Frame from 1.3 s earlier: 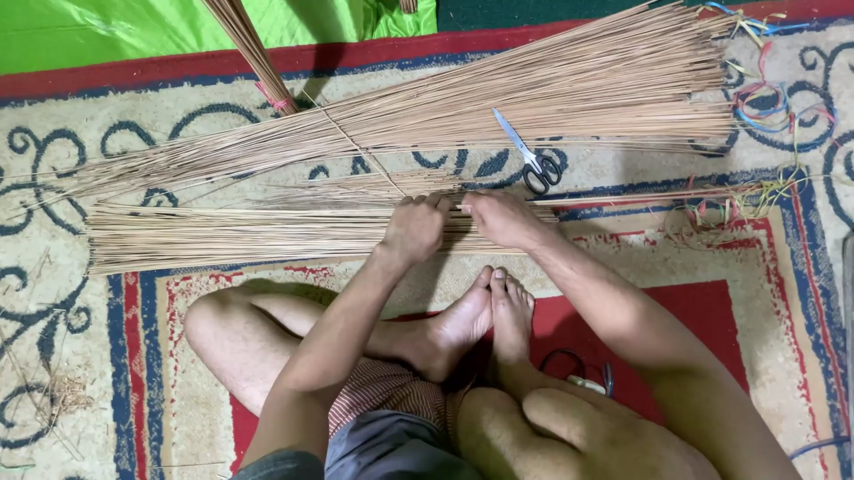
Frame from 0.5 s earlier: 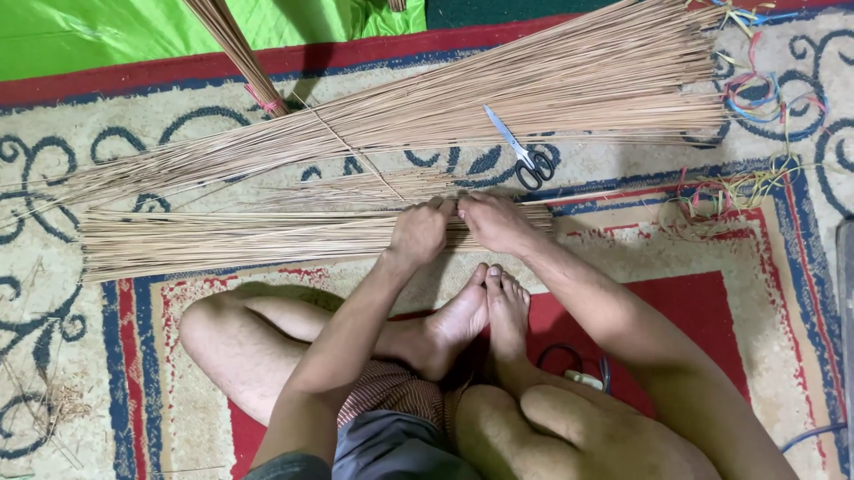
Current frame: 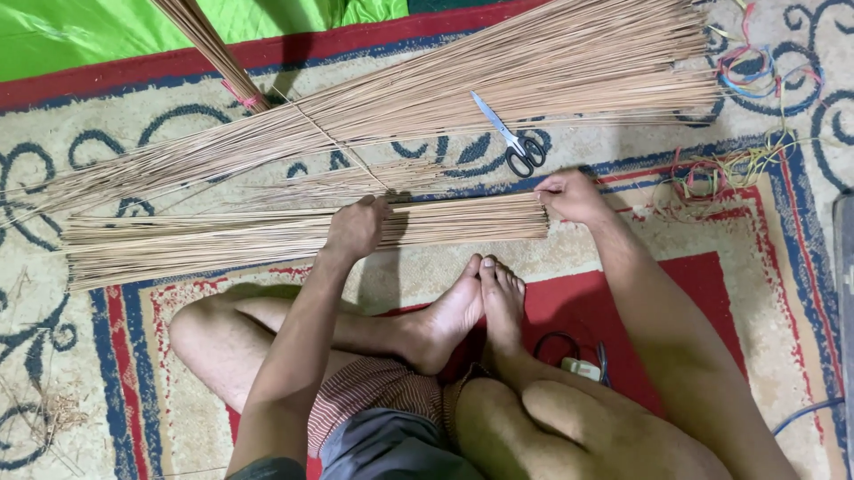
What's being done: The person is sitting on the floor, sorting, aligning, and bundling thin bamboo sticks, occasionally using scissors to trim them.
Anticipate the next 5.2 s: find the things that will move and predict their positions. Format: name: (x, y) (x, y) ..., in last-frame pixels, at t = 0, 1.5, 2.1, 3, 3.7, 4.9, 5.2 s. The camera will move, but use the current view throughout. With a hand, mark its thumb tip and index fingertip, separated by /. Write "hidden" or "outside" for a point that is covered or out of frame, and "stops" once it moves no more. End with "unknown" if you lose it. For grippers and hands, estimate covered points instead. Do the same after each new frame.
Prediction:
few thin bamboo sticks: hidden hidden hidden hidden (371, 139) (397, 174) (384, 168)
left hand: (375, 217)/(380, 216) (363, 202)/(364, 197) (345, 148)/(350, 150) (346, 129)/(344, 130) (336, 139)/(342, 138) (347, 197)/(348, 193) (394, 178)/(395, 172)
right hand: (539, 199)/(534, 190) (555, 184)/(550, 180) (477, 165)/(474, 168) (458, 172)/(454, 167) (458, 177)/(457, 171) (459, 161)/(461, 159) (432, 155)/(437, 157)

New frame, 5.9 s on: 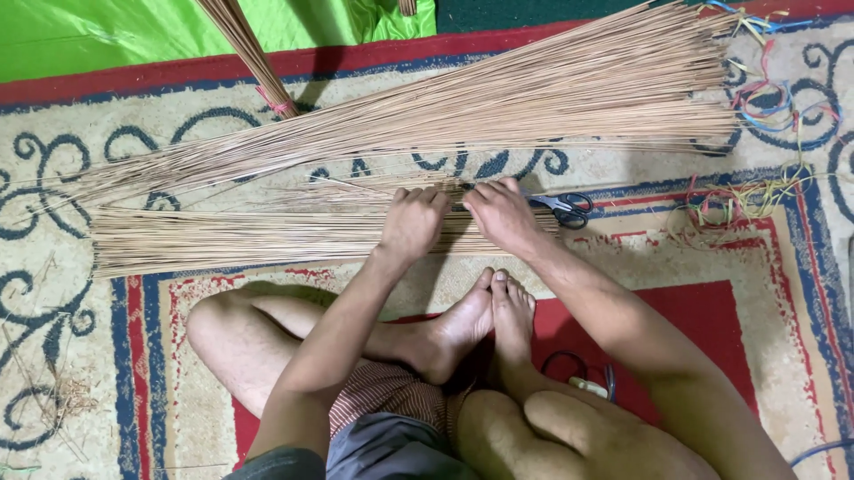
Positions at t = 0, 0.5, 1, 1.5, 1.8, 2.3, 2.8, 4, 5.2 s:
few thin bamboo sticks: (374, 204) (336, 214) (327, 214) (324, 218) (322, 219) (323, 212) (314, 222) (353, 215) (416, 210)
left hand: (442, 211)/(439, 207) (398, 216)/(390, 214) (449, 214)/(454, 215) (448, 229)/(455, 229) (452, 227)/(455, 229) (442, 214)/(440, 213) (447, 185)/(449, 187) (437, 221)/(438, 217) (429, 227)/(433, 220)
right hand: (468, 205)/(473, 205) (536, 205)/(536, 203) (563, 220)/(558, 217) (553, 228)/(553, 229) (552, 227)/(555, 223) (559, 211)/(552, 205) (559, 152)/(567, 136) (510, 211)/(506, 216) (510, 216)/(506, 220)

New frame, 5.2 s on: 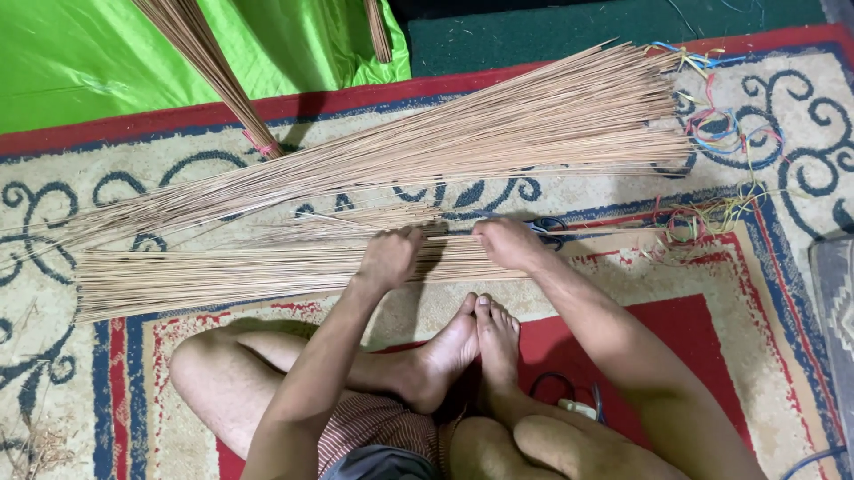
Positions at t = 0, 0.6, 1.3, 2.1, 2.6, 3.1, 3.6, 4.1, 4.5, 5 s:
black-handled scissors: (536, 228) (536, 228) (536, 228) (536, 228) (536, 228) (536, 228) (525, 228) (428, 218) (386, 235) (366, 235)
few thin bamboo sticks: (394, 239) (445, 243) (525, 232) (536, 252) (510, 273) (516, 304) (516, 309) (501, 312) (493, 313) (487, 310)
left hand: (407, 254)/(411, 247) (418, 253)/(419, 252) (400, 252)/(409, 244) (404, 242)/(407, 242) (394, 236)/(383, 226) (381, 240)/(382, 229) (375, 248)/(377, 239) (379, 250)/(382, 239) (380, 253)/(385, 242) (387, 258)/(391, 243)
right hand: (484, 241)/(480, 245) (475, 247)/(470, 250) (493, 238)/(489, 240) (467, 248)/(463, 253) (459, 242)/(452, 246) (461, 267)/(460, 269) (550, 238)/(551, 227) (462, 241)/(475, 219) (426, 252)/(446, 227) (408, 246)/(425, 222)

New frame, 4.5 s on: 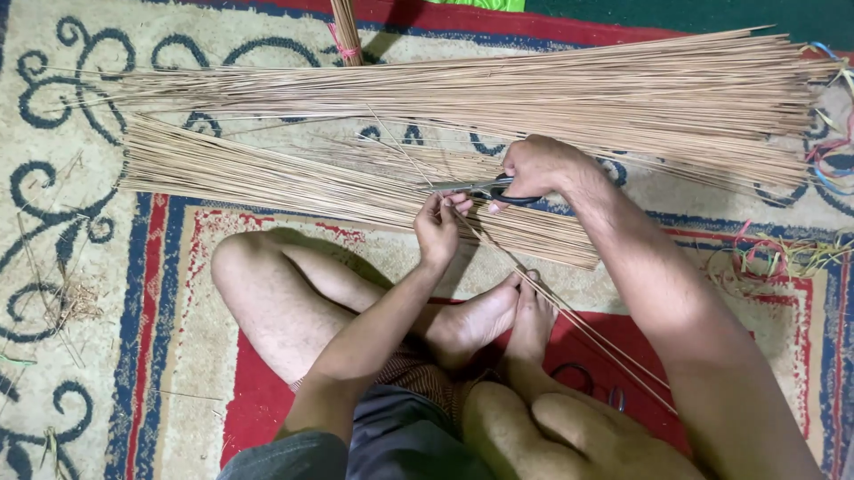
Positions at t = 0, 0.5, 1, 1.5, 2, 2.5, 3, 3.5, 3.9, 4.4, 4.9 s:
black-handled scissors: (488, 188) (475, 185) (464, 182) (469, 185) (474, 190) (482, 186) (492, 192) (484, 192) (489, 192) (523, 150) (564, 164)
few thin bamboo sticks: (544, 292) (542, 289) (534, 293) (540, 294) (538, 300) (537, 302) (542, 303) (547, 304) (545, 306) (580, 325) (588, 328)
left hand: (442, 200)/(450, 190) (451, 207)/(459, 193) (445, 209)/(450, 194) (444, 211)/(451, 196) (447, 213)/(455, 198) (449, 207)/(460, 198) (458, 215)/(467, 206) (463, 213)/(472, 204) (461, 213)/(471, 204) (457, 209)/(462, 200) (449, 204)/(456, 193)
right hand: (500, 213)/(528, 192) (486, 203)/(510, 182) (474, 207)/(497, 182) (476, 208)/(499, 184) (482, 210)/(505, 190) (497, 204)/(511, 188) (505, 214)/(516, 194) (502, 213)/(509, 189) (515, 193)/(515, 183) (531, 178)/(550, 165) (582, 189)/(586, 181)

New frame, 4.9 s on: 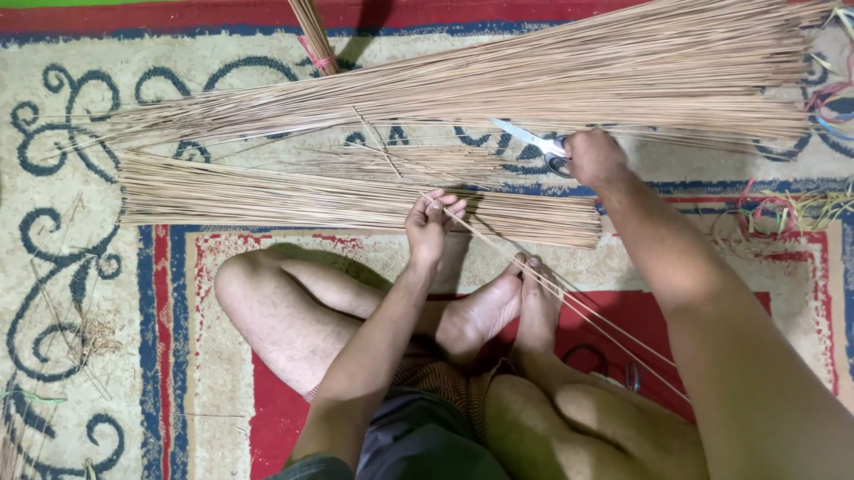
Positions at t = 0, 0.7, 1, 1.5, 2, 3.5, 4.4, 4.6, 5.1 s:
few thin bamboo sticks: (587, 313) (561, 196) (579, 175) (605, 185) (591, 208) (373, 183) (362, 178) (361, 177) hidden
left hand: (433, 203)/(438, 191) (341, 145)/(340, 132) (371, 151)/(307, 136) (408, 176)/(417, 175) (446, 185)/(457, 183) (420, 195)/(422, 194) (415, 197)/(413, 192) (413, 197)/(412, 192) (413, 194)/(407, 175)
right hand: (569, 170)/(573, 161) (474, 178)/(465, 187) (464, 172)/(462, 180) (496, 182)/(495, 189) (487, 191)/(486, 198) (599, 209)/(589, 201) (605, 210)/(601, 203) (600, 210)/(598, 201) (594, 201)/(588, 195)

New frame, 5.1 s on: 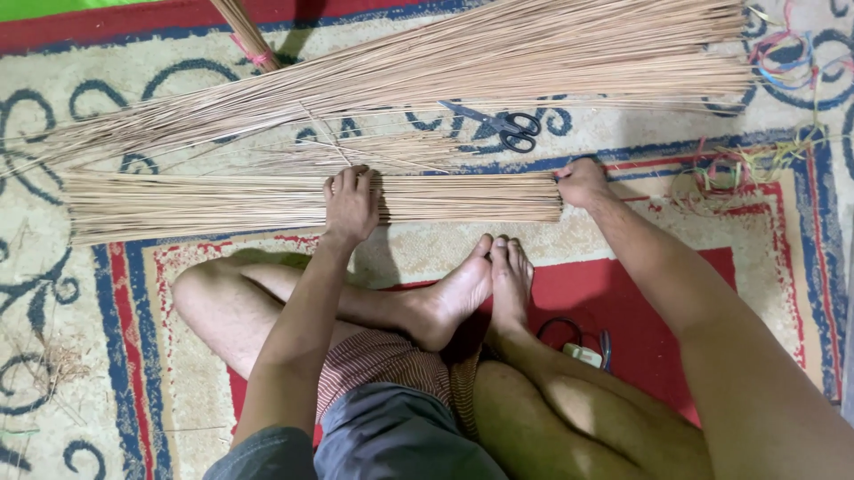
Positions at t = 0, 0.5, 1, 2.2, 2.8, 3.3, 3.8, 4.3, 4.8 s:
few thin bamboo sticks: hidden hidden (376, 117) (384, 117) (379, 146) (399, 170) (382, 188) (339, 193) (321, 197)
left hand: (379, 193)/(371, 174) (327, 152)/(332, 150) (331, 151)/(334, 151) (333, 134)/(335, 131) (329, 161)/(328, 157) (404, 177)/(407, 177) (393, 194)/(394, 190) (408, 190)/(411, 189) (418, 199)/(421, 197)
right hand: (561, 182)/(555, 176) (456, 151)/(448, 146) (480, 143)/(488, 133) (522, 143)/(523, 124) (439, 145)/(442, 150) (446, 170)/(447, 174) (505, 183)/(508, 184) (533, 182)/(531, 180) (570, 194)/(567, 196)

